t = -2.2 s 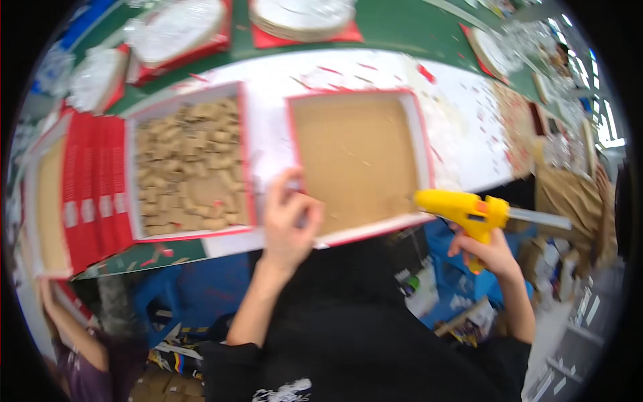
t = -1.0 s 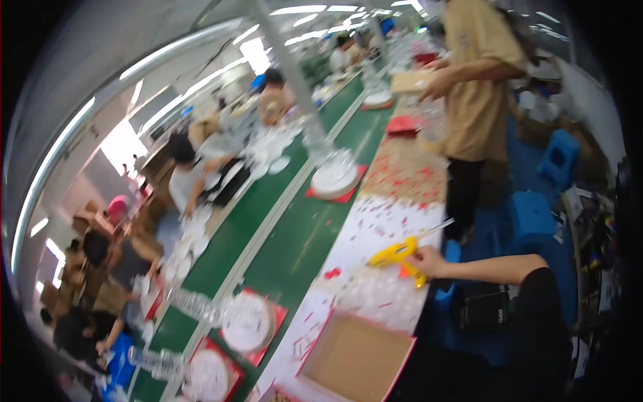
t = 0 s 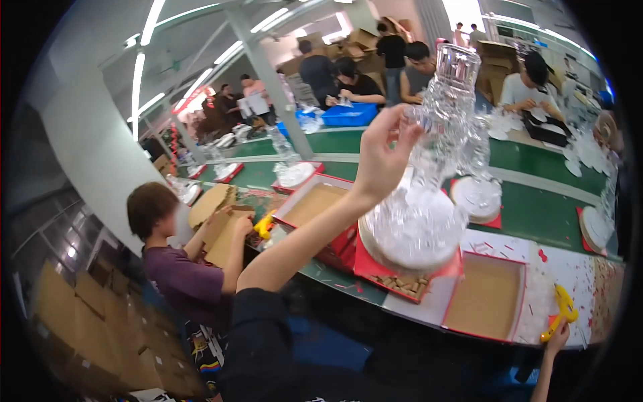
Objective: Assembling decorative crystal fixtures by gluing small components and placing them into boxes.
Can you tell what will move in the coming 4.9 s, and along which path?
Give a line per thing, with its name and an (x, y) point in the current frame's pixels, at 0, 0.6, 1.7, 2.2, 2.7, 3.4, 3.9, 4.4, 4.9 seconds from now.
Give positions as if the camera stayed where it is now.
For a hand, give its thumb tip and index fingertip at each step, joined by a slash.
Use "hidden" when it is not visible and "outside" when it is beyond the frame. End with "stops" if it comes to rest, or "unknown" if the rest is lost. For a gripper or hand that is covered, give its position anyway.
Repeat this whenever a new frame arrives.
red cardboard box tray: (484, 296) (484, 296) (484, 296) (484, 296) (484, 296) (500, 289) (499, 288) (490, 293) (487, 295)
crystal tower fixture on round base: (427, 186) (486, 256) (514, 273) (527, 278) (524, 280) (524, 281) (518, 280) (506, 286) (505, 292)
left hand: (417, 128)/(413, 113) (475, 242)/(469, 214) (516, 253)/(511, 238) (534, 257)/(535, 236) (492, 255)/(492, 236) (472, 271)/(471, 253) (477, 266)/(470, 253) (481, 263)/(480, 257) (486, 280)/(485, 268)
right hand: (563, 318)/(559, 319) (557, 315)/(551, 323) (558, 322)/(552, 329) (562, 320)/(555, 328) (561, 318)/(557, 334) (539, 287)/(545, 271) (520, 285)/(527, 271) (528, 288)/(528, 281) (519, 298)/(522, 278)

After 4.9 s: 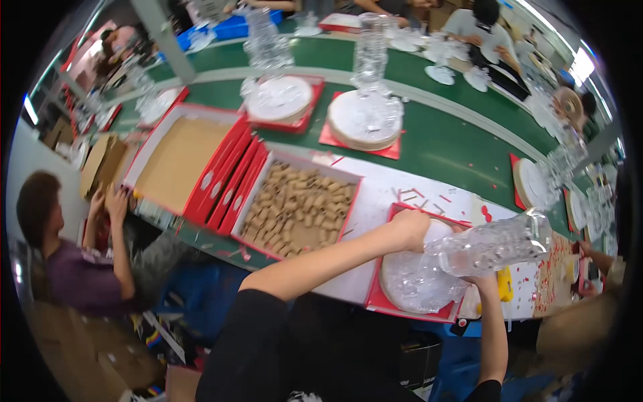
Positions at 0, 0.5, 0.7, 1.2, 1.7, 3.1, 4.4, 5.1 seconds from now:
yellow hot glue gun: (504, 284) (504, 284) (504, 284) (504, 284) (504, 284) hidden (498, 281) (475, 316)
red cardboard box tray: (420, 265) (418, 269) (430, 266) (438, 259) (425, 264) (396, 301) (411, 231) (411, 231)
crystal tower fixture on round base: (442, 261) (451, 255) (464, 252) (474, 247) (483, 251) (458, 294) (439, 206) (439, 206)
left hand: (418, 246)/(418, 230) (384, 319)/(387, 300) (407, 309)/(406, 289) (435, 309)/(431, 298) (393, 324)/(396, 314) (293, 284)/(347, 283) (319, 232)/(325, 211) (348, 270)/(348, 256)
right hand: (458, 267)/(462, 243) (451, 321)/(454, 304) (450, 321)/(452, 308) (452, 315)/(456, 303) (566, 272)/(583, 225) (534, 301)/(570, 242) (490, 290)/(486, 297) (447, 351)/(463, 310)

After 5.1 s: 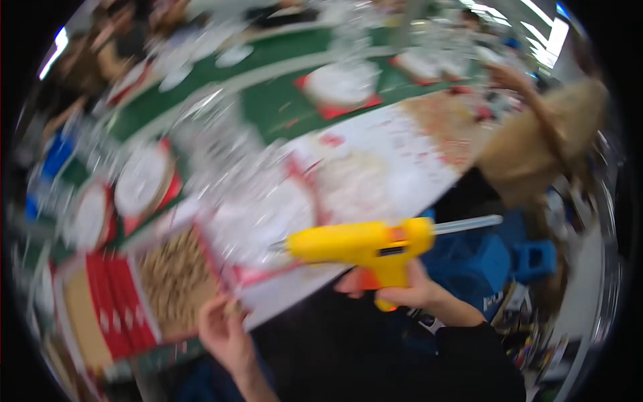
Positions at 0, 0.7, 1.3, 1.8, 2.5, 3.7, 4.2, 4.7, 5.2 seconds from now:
yellow hot glue gun: (372, 247) (357, 291) (355, 284) (359, 286) (399, 204) (380, 195) stops
small cardboard tube: (230, 307) (257, 308) (257, 311) (254, 312) (257, 307) (377, 251) (360, 250) (341, 254) (333, 259)
left hand: (235, 308)/(224, 298) (248, 319)/(251, 298) (253, 320)/(251, 300) (253, 321)/(247, 302) (256, 313)/(249, 297) (338, 261)/(339, 237) (317, 263)/(319, 247) (320, 269)/(317, 254) (325, 269)/(320, 254)
right hand: (380, 295)/(358, 251) (374, 322)/(343, 297) (372, 317)/(341, 286) (374, 318)/(345, 286) (400, 231)/(390, 217) (385, 250)/(377, 251) (366, 257)/(367, 247) (350, 260)/(349, 250) (346, 262)/(343, 253)

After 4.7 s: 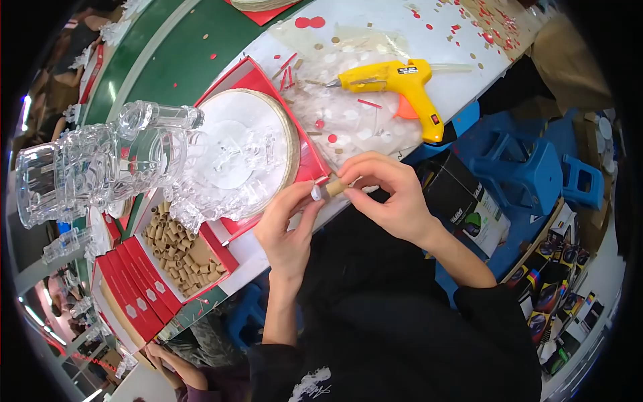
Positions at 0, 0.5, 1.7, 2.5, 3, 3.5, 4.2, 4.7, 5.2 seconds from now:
yellow hot glue gun: (400, 83) (400, 83) (426, 142) (418, 156) (423, 161) (422, 164) (425, 66) (414, 60) (412, 60)
small cardboard tube: (336, 187) (327, 191) (319, 176) (319, 178) (320, 177) (319, 177) (306, 175) (315, 175) hidden
small white plastic cap: (318, 192) (319, 196) (307, 180) (308, 183) (309, 183) (310, 184) (298, 183) hidden hidden
left hand: (316, 203)/(306, 185) (322, 203)/(310, 187) (307, 187)/(298, 178) (309, 191)/(299, 181) (309, 192)/(300, 182) (311, 191)/(301, 181) (302, 190)/(290, 185) (308, 181)/(299, 183) (314, 183)/(317, 179)
right hand: (352, 193)/(347, 180) (346, 196)/(338, 185) (438, 179)/(420, 138) (427, 196)/(413, 161) (432, 201)/(418, 165) (429, 204)/(418, 165) (419, 99)/(417, 86) (406, 87)/(403, 81) (401, 84)/(403, 78)

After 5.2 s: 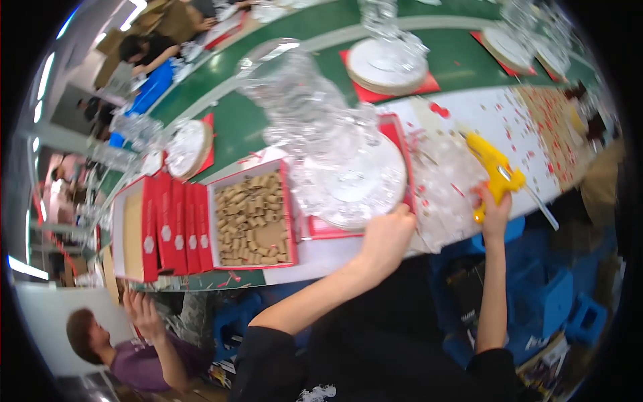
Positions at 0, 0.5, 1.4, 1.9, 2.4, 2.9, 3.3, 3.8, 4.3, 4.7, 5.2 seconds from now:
yellow hot glue gun: (496, 171) (493, 162) (498, 169) (484, 167) (497, 174) (497, 168) (509, 150) hidden hidden hidden hidden
red cardboard box tray: (354, 181) (354, 181) (261, 113) (250, 118) (250, 118) (250, 118) (250, 118) (250, 118) hidden hidden hidden
crystal tower fixture on round base: (330, 146) (330, 146) (240, 94) (228, 96) (228, 96) (228, 96) (228, 96) (228, 96) hidden hidden hidden
left hand: (400, 229)/(404, 227) (333, 132)/(272, 87) (233, 61)/(213, 46) (355, 246)/(365, 225) (376, 271)/(380, 256) (379, 258)/(379, 251) (393, 256)/(389, 247) (373, 266)/(373, 262) (317, 330)/(315, 327) (305, 319)/(306, 316) outside
right hand: (483, 186)/(485, 182) (485, 179)/(489, 174) (486, 181)/(491, 173) (474, 183)/(478, 172) (489, 185)/(491, 176) (497, 180)/(493, 177) (510, 160)/(508, 163) (246, 286)/(204, 276) (260, 333)/(255, 334) (262, 366)/(259, 366) (308, 342)/(310, 340)

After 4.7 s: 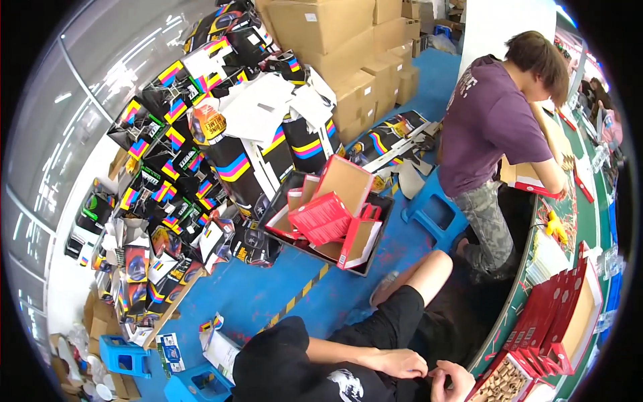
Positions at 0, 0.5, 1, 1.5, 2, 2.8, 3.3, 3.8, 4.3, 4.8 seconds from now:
flattened welding helmet carton: (246, 109) (246, 109) (249, 111) (244, 113) (283, 249) (246, 229) (212, 145) (231, 144) (252, 130) (279, 115)
left hand: (418, 375)/(419, 374) (290, 197)/(284, 189) (238, 111)/(223, 101) (229, 127)/(219, 113) (278, 306)/(287, 297) (227, 304)/(226, 296) (171, 137)/(167, 129) (221, 140)/(217, 124) (229, 173)/(229, 167) (420, 381)/(431, 377)
right hand: (440, 369)/(442, 363) (409, 384)/(408, 379) (385, 339)/(381, 339) (391, 338)/(387, 339) (403, 331)/(401, 334) (417, 344)/(417, 346) (406, 335)/(403, 337) (419, 353)/(415, 352) (430, 360)/(428, 357) (424, 386)/(423, 382)

